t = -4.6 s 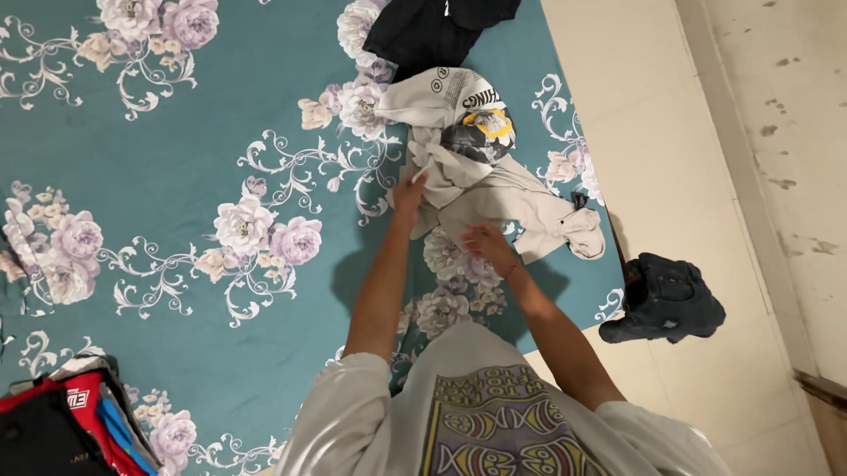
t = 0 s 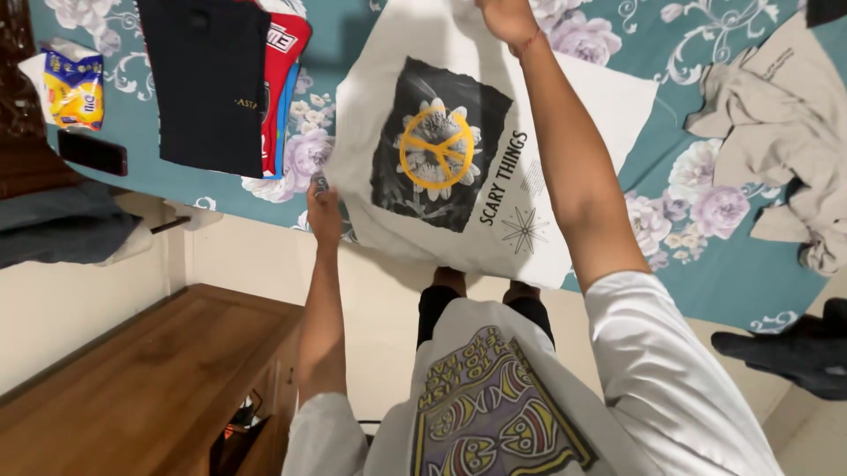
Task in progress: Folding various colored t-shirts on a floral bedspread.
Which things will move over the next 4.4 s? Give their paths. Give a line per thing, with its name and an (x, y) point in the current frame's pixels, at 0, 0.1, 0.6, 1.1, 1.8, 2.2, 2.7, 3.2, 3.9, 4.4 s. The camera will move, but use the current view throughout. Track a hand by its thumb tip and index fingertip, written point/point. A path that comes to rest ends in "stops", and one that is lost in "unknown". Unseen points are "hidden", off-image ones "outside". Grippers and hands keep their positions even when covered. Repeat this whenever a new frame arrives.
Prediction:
white t-shirt with Scary Things print: (474, 148) (473, 146) (482, 137) (478, 152) (482, 159) (490, 151) (486, 154) (471, 161) (470, 194) (472, 196)
left hand: (332, 188)/(318, 183) (346, 195)/(324, 190) (384, 221)/(372, 232) (365, 254)/(354, 268) (444, 22)/(427, 29) (439, 4)/(439, 15) (413, 11)/(406, 24) (384, 38)/(387, 43) (374, 153)/(359, 154) (368, 147)/(362, 162)
right hand: outside/(491, 14) (498, 18)/(504, 8) (555, 244)/(569, 253) (589, 255)/(594, 262) (539, 62)/(537, 50) (511, 19)/(515, 10) (617, 106)/(625, 79) (622, 133)/(628, 130) (596, 191)/(603, 199) (614, 199)/(616, 207)

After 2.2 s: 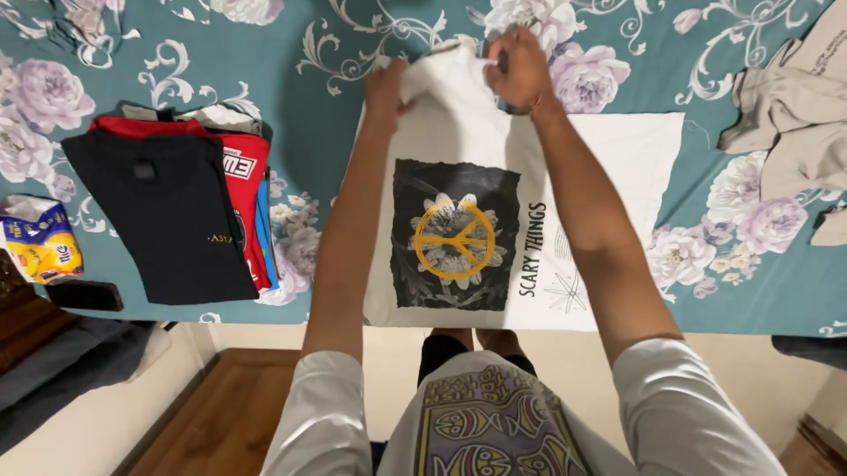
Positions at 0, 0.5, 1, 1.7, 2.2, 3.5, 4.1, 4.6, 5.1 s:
white t-shirt with Scary Things print: (492, 218) (489, 218) (475, 247) (479, 262) (482, 269) (480, 277) (483, 282) (479, 281) (473, 286)
left hand: (402, 61)/(404, 69) (374, 79)/(369, 92) (350, 146)/(355, 143) (367, 241)/(351, 241) (359, 241)/(356, 254) (388, 298)/(370, 310) (381, 309)/(376, 315) (374, 300)/(374, 296) (355, 242)/(346, 239)
right hand: (490, 71)/(493, 60) (627, 134)/(633, 102) (639, 171)/(646, 168) (615, 226)/(624, 232) (638, 236)/(641, 243) (609, 273)/(604, 279) (440, 303)/(442, 302) (445, 294)/(446, 298) (463, 243)/(471, 234)

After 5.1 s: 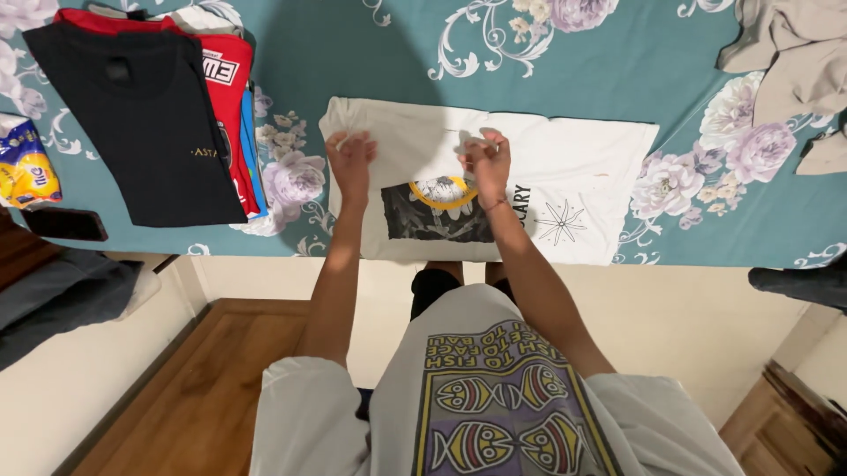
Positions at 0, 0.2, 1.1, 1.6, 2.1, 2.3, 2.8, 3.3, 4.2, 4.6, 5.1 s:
white t-shirt with Scary Things print: (484, 185) (486, 184) (514, 189) (514, 189) (512, 187) (507, 185) (495, 212) (497, 211) (496, 187) (487, 206) (487, 209)
left hand: (358, 137)/(348, 135) (383, 139)/(359, 128) (439, 150)/(411, 115) (448, 148)/(412, 116) (389, 246)/(344, 255) (390, 250)/(352, 250) (375, 265)/(381, 265) (350, 234)/(351, 244) (372, 215)/(370, 221) (372, 299)/(379, 298) (371, 286)/(377, 284)
right hand: (473, 143)/(482, 134) (461, 146)/(478, 136) (636, 147)/(670, 119) (631, 179)/(667, 153) (621, 254)/(641, 253) (618, 255)/(619, 259) (630, 268)/(622, 279) (652, 248)/(641, 259) (640, 218)/(660, 207) (614, 282)/(629, 280) (621, 281)/(615, 264)

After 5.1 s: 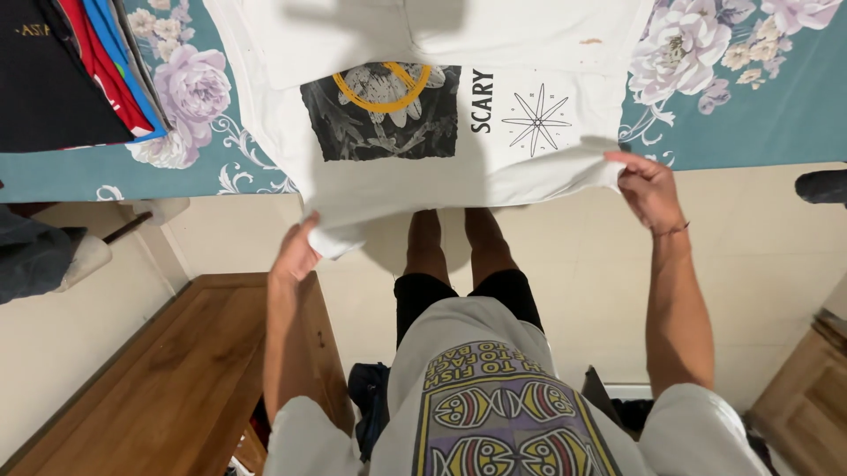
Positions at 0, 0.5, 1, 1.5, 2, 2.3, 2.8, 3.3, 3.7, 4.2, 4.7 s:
white t-shirt with Scary Things print: (443, 99) (452, 71) (454, 64) (453, 64) (450, 62) (446, 58) (455, 56) (467, 44) stops
left hand: (316, 214)/(328, 215) (288, 78)/(311, 93) (270, 56)/(288, 49) (262, 41)/(289, 39) (293, 84)/(307, 92) (292, 92)/(300, 88) (316, 102)/(313, 97) (294, 77)/(248, 54) (353, 113)/(320, 70) (357, 86)/(308, 47) (396, 34)/outside
right hand: (619, 181)/(610, 160) (623, 66)/(641, 78) (640, 70)/(646, 89) (641, 53)/(650, 78) (407, 85)/(426, 79) (406, 76)/(421, 101) (408, 97)/(422, 106) (422, 93)/(442, 78) (401, 105)/(416, 55) (564, 70)/(612, 35) (645, 38)/(699, 15)

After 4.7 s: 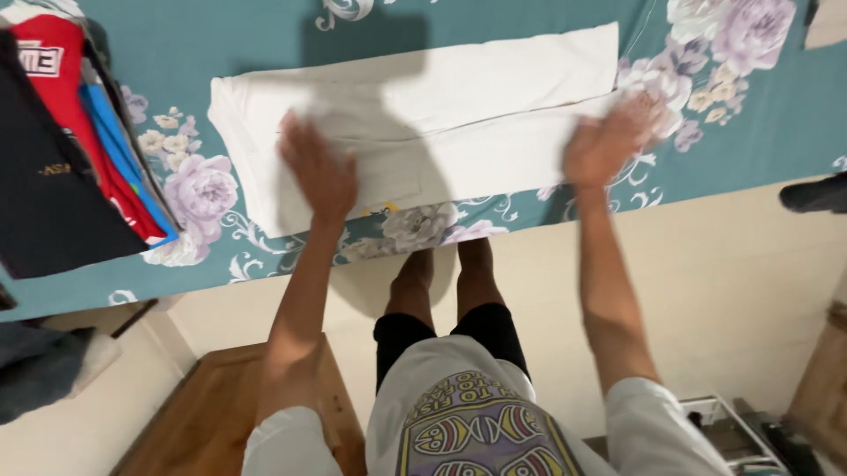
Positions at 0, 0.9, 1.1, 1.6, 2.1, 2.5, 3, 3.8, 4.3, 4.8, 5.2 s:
white t-shirt with Scary Things print: (423, 132) (423, 132) (423, 132) (423, 132) (423, 132) (423, 132) (421, 128) (435, 131) (462, 116) (501, 110) (512, 109)
left hand: (353, 147)/(308, 118) (405, 86)/(363, 53) (401, 84)/(358, 52) (353, 164)/(319, 131) (363, 191)/(333, 158) (263, 204)/(214, 210) (225, 213)/(251, 194) (236, 171)/(256, 135) (480, 124)/(433, 66) (660, 113)/(640, 50) (485, 109)/(423, 92)
right hand: (585, 117)/(630, 93) (429, 120)/(428, 72) (554, 82)/(576, 32) (507, 155)/(521, 111) (426, 159)/(432, 116) (460, 142)/(484, 105) (264, 172)/(250, 127) (254, 168)/(244, 124) (397, 130)/(397, 85) (637, 129)/(607, 91) (663, 127)/(624, 91)

